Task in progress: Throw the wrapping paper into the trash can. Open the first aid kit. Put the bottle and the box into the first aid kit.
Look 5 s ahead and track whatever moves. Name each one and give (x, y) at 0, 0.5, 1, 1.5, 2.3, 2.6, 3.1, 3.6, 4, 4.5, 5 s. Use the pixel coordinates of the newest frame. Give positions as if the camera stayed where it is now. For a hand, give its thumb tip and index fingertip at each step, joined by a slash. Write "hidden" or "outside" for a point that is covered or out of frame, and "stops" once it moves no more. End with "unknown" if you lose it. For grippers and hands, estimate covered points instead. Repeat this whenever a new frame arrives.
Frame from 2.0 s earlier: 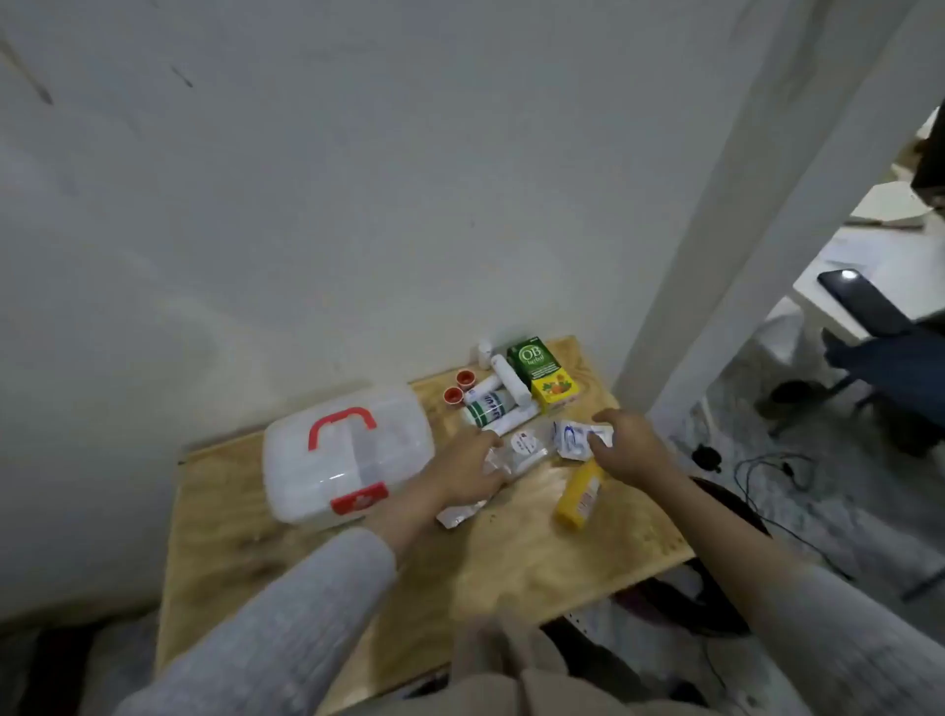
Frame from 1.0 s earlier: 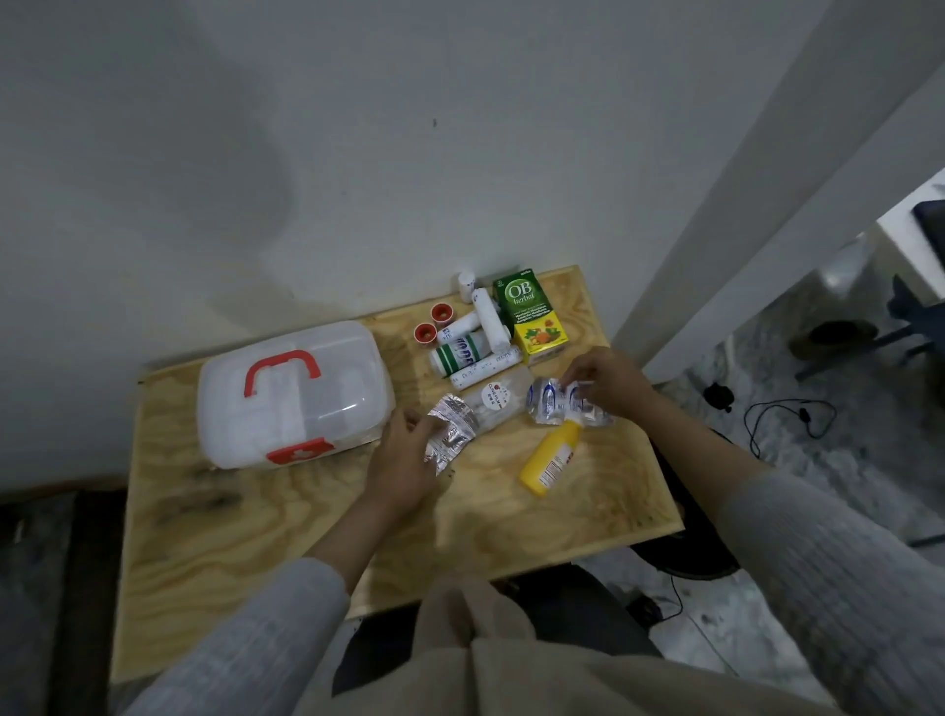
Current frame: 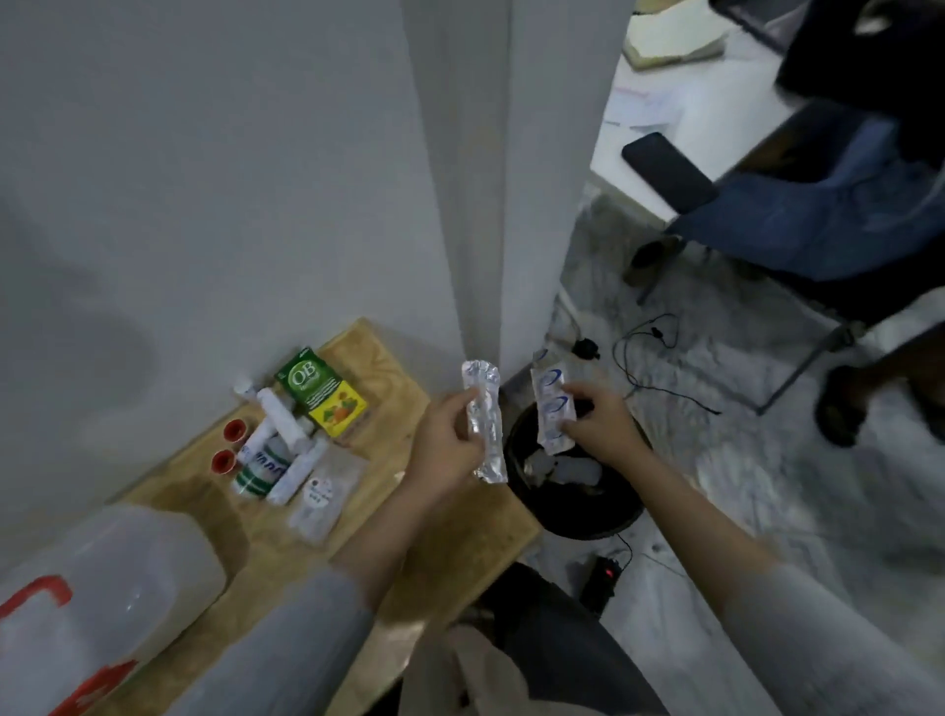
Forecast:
silver foil wrapper: (484, 421) (573, 439) hidden hidden hidden hidden hidden hidden hidden hidden hidden
white and blue wrapper: (554, 406) (604, 441) hidden hidden hidden hidden hidden hidden hidden hidden hidden
first aid kit with red handle: (92, 613) (92, 613) (92, 613) (92, 613) (107, 584) (98, 598) (91, 615) (101, 569) (97, 595) stops
yellow bottle with white cap: (406, 516) (406, 516) (406, 516) (406, 516) (406, 516) (406, 516) (406, 516) (406, 516) (406, 516) (406, 516) (363, 542)
left hand: (474, 436)/(478, 393) (569, 453)/(552, 424) (422, 467)/(413, 425) outside outside outside (87, 690)/outside (38, 685)/outside (36, 687)/outside (35, 688)/outside (37, 687)/outside
right hand: (561, 425)/(562, 390) (604, 467)/(608, 454) (476, 445)/(476, 418) (96, 663)/(57, 648) (133, 666)/(115, 657) (133, 672)/(124, 663) (10, 626)/(8, 631) outside (50, 552)/outside (369, 515)/(389, 475) (341, 556)/(346, 511)

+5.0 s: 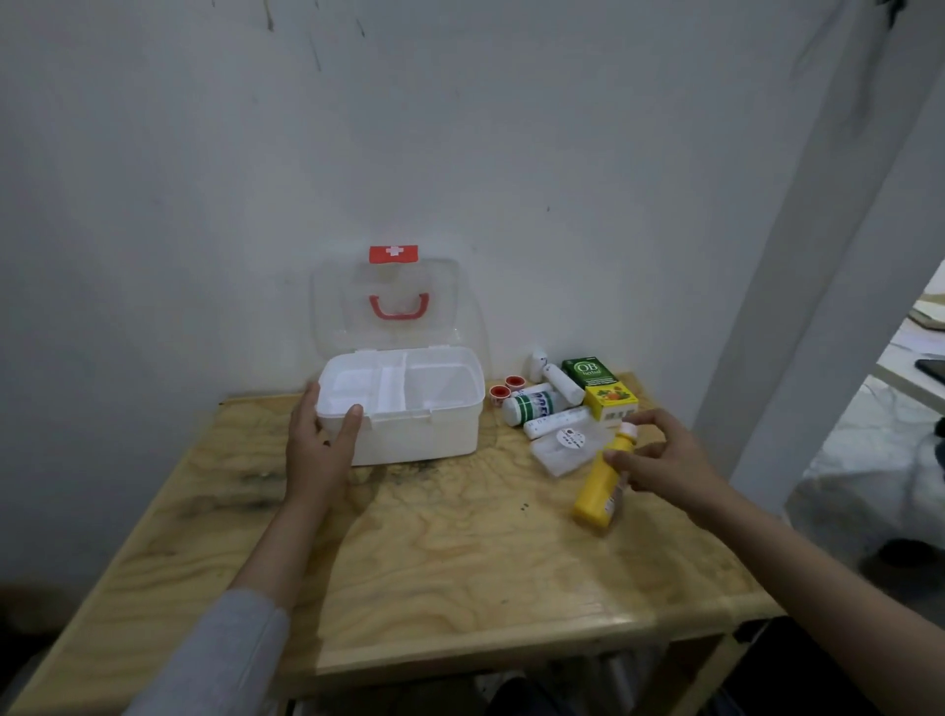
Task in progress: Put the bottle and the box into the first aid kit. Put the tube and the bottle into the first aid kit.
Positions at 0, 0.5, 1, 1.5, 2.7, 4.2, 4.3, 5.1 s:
yellow bottle with white cap: (604, 483) (440, 361) (423, 399) stops
green and yellow box: (600, 388) (600, 388) (600, 388) hidden (495, 346) (416, 398) stops
clear plastic case with round sticker: (571, 446) (571, 446) (571, 446) (571, 446) (571, 446) (571, 446) (571, 446) (562, 413)
right hand: (604, 457)/(621, 428) (442, 353)/(452, 310) (410, 387)/(409, 369) (553, 367)/(553, 361) (526, 341)/(520, 317) (570, 394)/(566, 388) (599, 422)/(589, 410) (596, 440)/(603, 425)

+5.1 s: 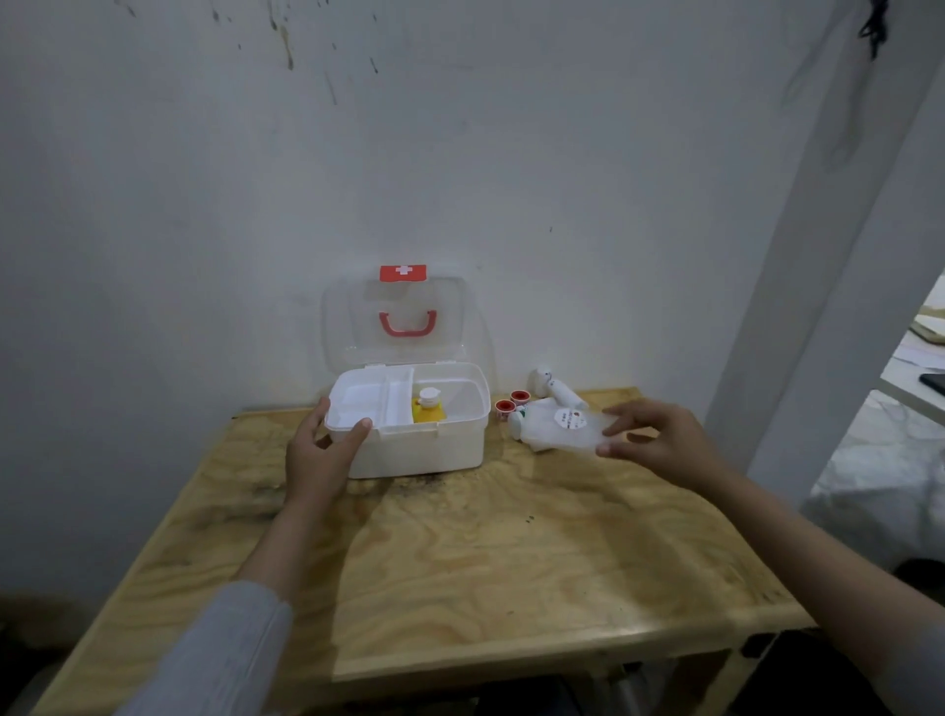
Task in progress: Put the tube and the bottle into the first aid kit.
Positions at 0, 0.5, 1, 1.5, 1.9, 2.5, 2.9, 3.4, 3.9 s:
clear plastic case with round sticker: (565, 427) (450, 377) (437, 387) (426, 394) (420, 395) hidden hidden hidden hidden
white wrapped bandage roll: (565, 394) (565, 394) (565, 394) (565, 394) (565, 394) (565, 394) (565, 393) (564, 391) (548, 377)
right hand: (599, 453)/(606, 438) (464, 385)/(473, 372) (448, 399)/(463, 379) (442, 393)/(453, 386) (454, 373)/(449, 378) (431, 380)/(428, 385) (484, 344)/(481, 351) (576, 404)/(578, 397) (575, 382)/(568, 375)

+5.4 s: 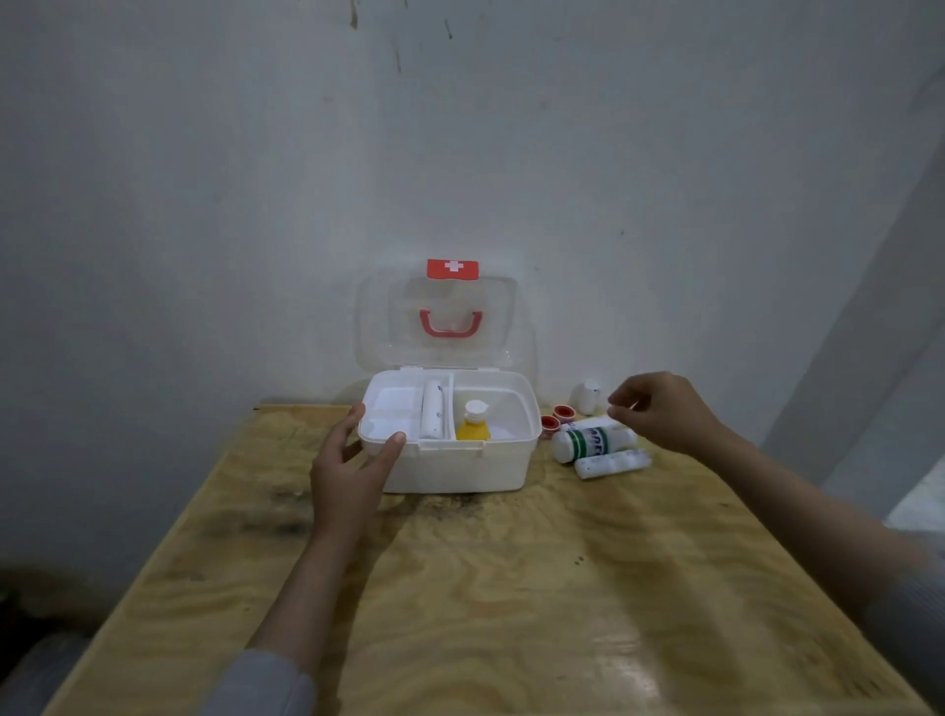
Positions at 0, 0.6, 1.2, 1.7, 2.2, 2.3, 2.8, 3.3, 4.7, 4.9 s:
white bottle with green label: (589, 441) (589, 442) (590, 382) (524, 416) (512, 420) stops
pair of white wrapped bandage rolls: (611, 464) (611, 464) (611, 464) (611, 464) (611, 464) (611, 464) (601, 444) (597, 445) (580, 364) (529, 375)
left hand: (398, 436)/(361, 406) (397, 435)/(366, 407) (398, 436)/(365, 407) (400, 435)/(366, 407) (401, 434)/(367, 404) (405, 428)/(369, 396) (434, 423)/(387, 380) stops
right hand: (615, 410)/(613, 405) (624, 436)/(620, 428) (623, 360)/(621, 343) (529, 406)/(530, 387) (573, 419)/(570, 403) (601, 434)/(597, 413) (617, 466)/(612, 452) (608, 461)/(607, 444) (600, 381)/(597, 362) (545, 374)/(535, 364)

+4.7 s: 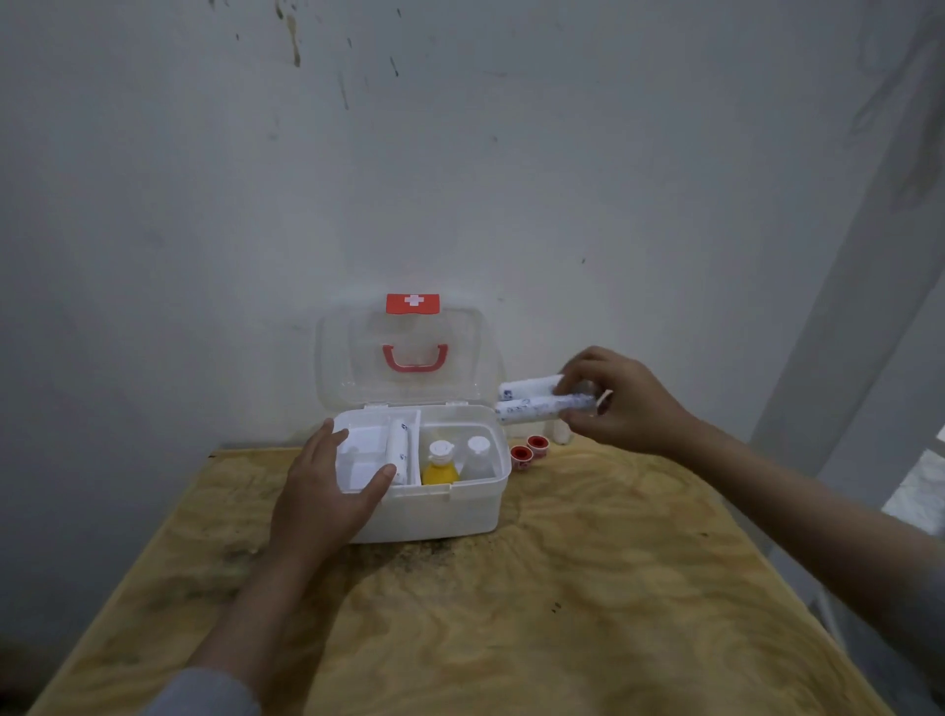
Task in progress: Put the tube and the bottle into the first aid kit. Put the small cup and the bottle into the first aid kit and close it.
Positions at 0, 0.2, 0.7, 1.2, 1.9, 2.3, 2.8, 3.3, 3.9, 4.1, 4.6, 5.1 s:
pair of white wrapped bandage rolls: (543, 399) (493, 410) (482, 428) stops
pair of small red and white tape rolls: (529, 452) (529, 452) (529, 452) (531, 451) (532, 432) (419, 393) (353, 431) stops
short white gauze roll: (560, 431) (560, 431) (560, 431) (560, 431) (560, 431) (560, 431) (560, 431) (560, 431) (566, 428) (557, 411) (397, 428) (359, 463)
left hand: (391, 467)/(344, 427) (392, 467)/(345, 426) (395, 466)/(346, 426) (394, 466)/(347, 426) (394, 467)/(339, 421) (403, 473)/(331, 417) (398, 476)/(316, 417) (399, 476)/(331, 417) stops
right hand: (565, 415)/(560, 396) (510, 408)/(500, 398) (496, 425)/(476, 399) (543, 457)/(532, 445) (535, 441)/(532, 433) (414, 402)/(418, 390) (353, 438)/(349, 429) (530, 406)/(532, 398) (569, 428)/(575, 431) (563, 410)/(571, 414) (417, 427)/(401, 414) (387, 384)/(386, 367)

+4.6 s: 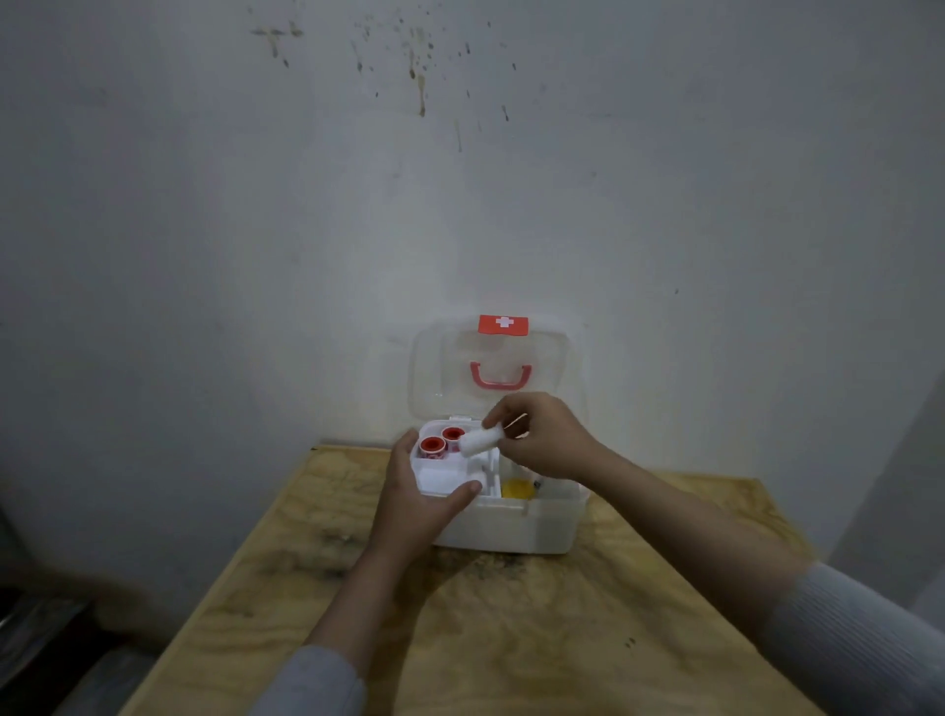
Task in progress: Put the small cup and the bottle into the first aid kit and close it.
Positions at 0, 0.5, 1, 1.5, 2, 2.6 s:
short white gauze roll: (481, 440) (442, 470) stops
left hand: (482, 483)/(428, 425) (482, 484)/(425, 426) (483, 486)/(423, 425) (477, 491)/(397, 419) (461, 487)/(454, 437) (481, 507)/(448, 444)
right hand: (501, 441)/(486, 427) (475, 398)/(475, 382) (503, 347)/(499, 316) (505, 419)/(504, 390) (500, 513)/(504, 472) (498, 500)/(510, 456)

